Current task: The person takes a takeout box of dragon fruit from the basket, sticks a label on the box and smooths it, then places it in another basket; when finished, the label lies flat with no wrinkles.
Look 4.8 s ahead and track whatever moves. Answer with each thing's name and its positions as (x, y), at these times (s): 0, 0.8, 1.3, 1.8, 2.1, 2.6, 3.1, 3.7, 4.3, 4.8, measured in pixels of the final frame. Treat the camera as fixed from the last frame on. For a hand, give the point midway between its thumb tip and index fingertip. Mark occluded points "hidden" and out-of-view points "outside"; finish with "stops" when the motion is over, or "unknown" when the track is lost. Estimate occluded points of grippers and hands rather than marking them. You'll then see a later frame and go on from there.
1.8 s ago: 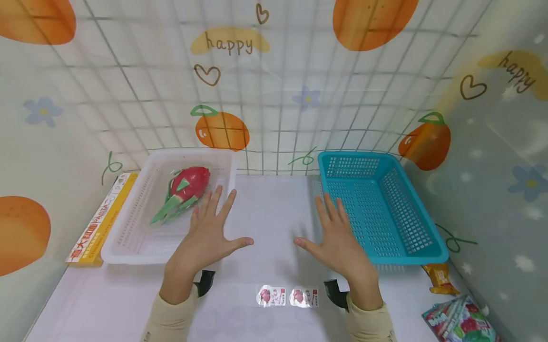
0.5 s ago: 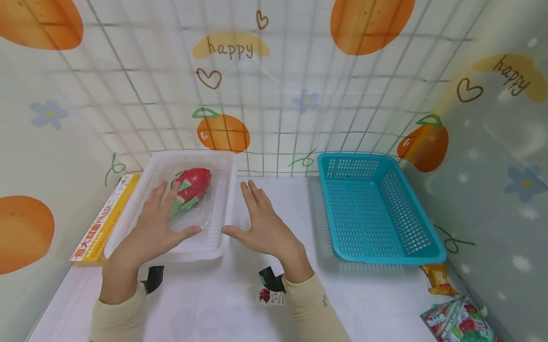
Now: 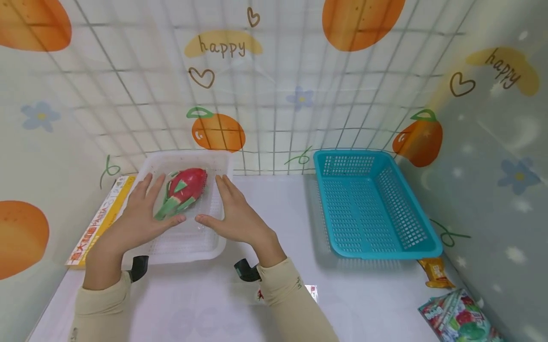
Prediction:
right hand: (205, 196) (189, 184) (185, 181) (186, 185) (184, 188) (182, 196) (184, 201) unknown

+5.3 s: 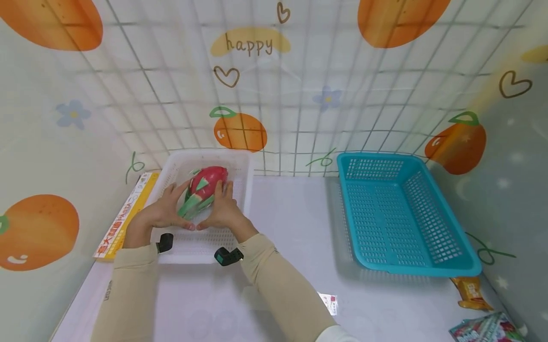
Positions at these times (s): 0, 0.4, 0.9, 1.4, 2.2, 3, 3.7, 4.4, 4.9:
clear plastic takeout box of dragon fruit: (201, 193) (201, 192) (200, 190) (199, 187) (207, 185) (234, 188) (268, 191) (293, 193) (295, 197)
left hand: (193, 203) (192, 202) (190, 199) (188, 197) (195, 198) (224, 202) (259, 207) (283, 210) (285, 213)
right hand: (208, 202) (207, 201) (205, 199) (205, 196) (215, 196) (243, 199) (279, 204) (301, 206) (304, 210)

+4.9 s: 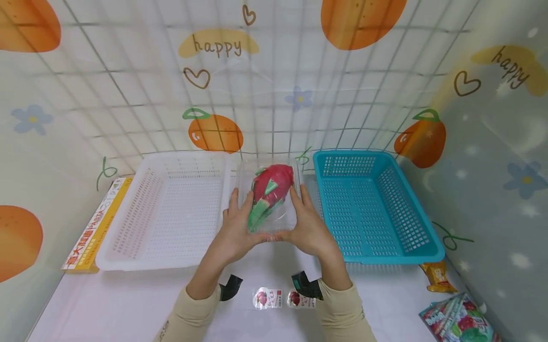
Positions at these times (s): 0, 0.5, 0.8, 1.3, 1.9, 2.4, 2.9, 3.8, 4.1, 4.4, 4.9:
clear plastic takeout box of dragon fruit: (270, 197) (271, 199) (272, 200) (273, 202) (273, 203) (273, 204) (273, 206) stops
right hand: (279, 208) (280, 210) (281, 212) (281, 214) (282, 216) (283, 216) (283, 217) (283, 220) stops

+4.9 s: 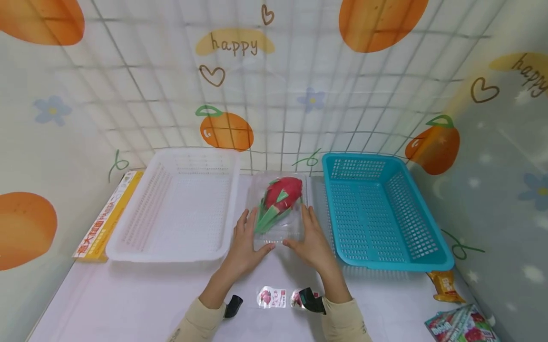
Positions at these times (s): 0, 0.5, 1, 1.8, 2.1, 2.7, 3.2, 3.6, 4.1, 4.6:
left hand: (263, 226) (251, 243) (249, 266) (242, 281) (243, 285) (241, 289) (241, 291) (243, 292) (239, 295) (241, 288)
right hand: (293, 222) (302, 236) (310, 260) (316, 282) (313, 285) (312, 290) (312, 295) (311, 298) stops

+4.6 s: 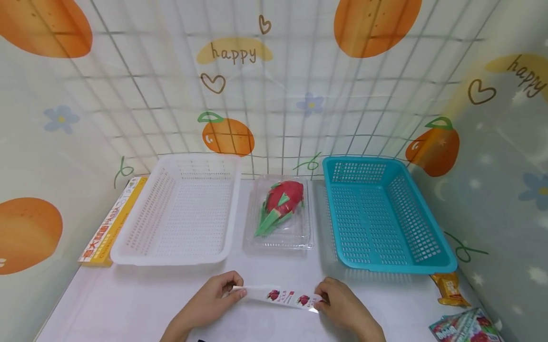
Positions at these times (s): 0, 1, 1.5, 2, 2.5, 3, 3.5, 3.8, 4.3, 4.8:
dragon fruit label sticker: (280, 296) (280, 276) (282, 271) (281, 270) (280, 271) (282, 270) (285, 265) (289, 261) (289, 258) (289, 254)
white label backing strip: (279, 296) (280, 276) (282, 271) (281, 269) (280, 268) (282, 266) (284, 262) stops
left hand: (243, 291) (275, 235) (287, 228) (286, 229) (285, 228) (284, 228) (276, 221) (275, 225) (285, 242) (285, 242)
right hand: (314, 303) (280, 312) (274, 308) (285, 270) (282, 258) (280, 256) (286, 251) (290, 248) (291, 244) (290, 240)

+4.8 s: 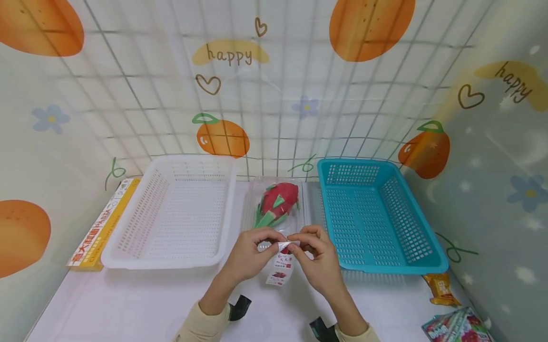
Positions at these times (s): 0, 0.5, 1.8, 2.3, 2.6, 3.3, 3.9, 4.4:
dragon fruit label sticker: (284, 256) (284, 256) (288, 261) (289, 259) (292, 259) (294, 271) (293, 269) (289, 255)
white label backing strip: (282, 263) (280, 267) (284, 275) (286, 278) (289, 281) (319, 299) stops
left hand: (281, 243) (282, 243) (282, 250) (275, 257) (278, 261) (280, 264) (286, 259) (282, 247)
right hand: (286, 242) (286, 244) (293, 247) (297, 250) (301, 252) (297, 255) (295, 253) (298, 246)

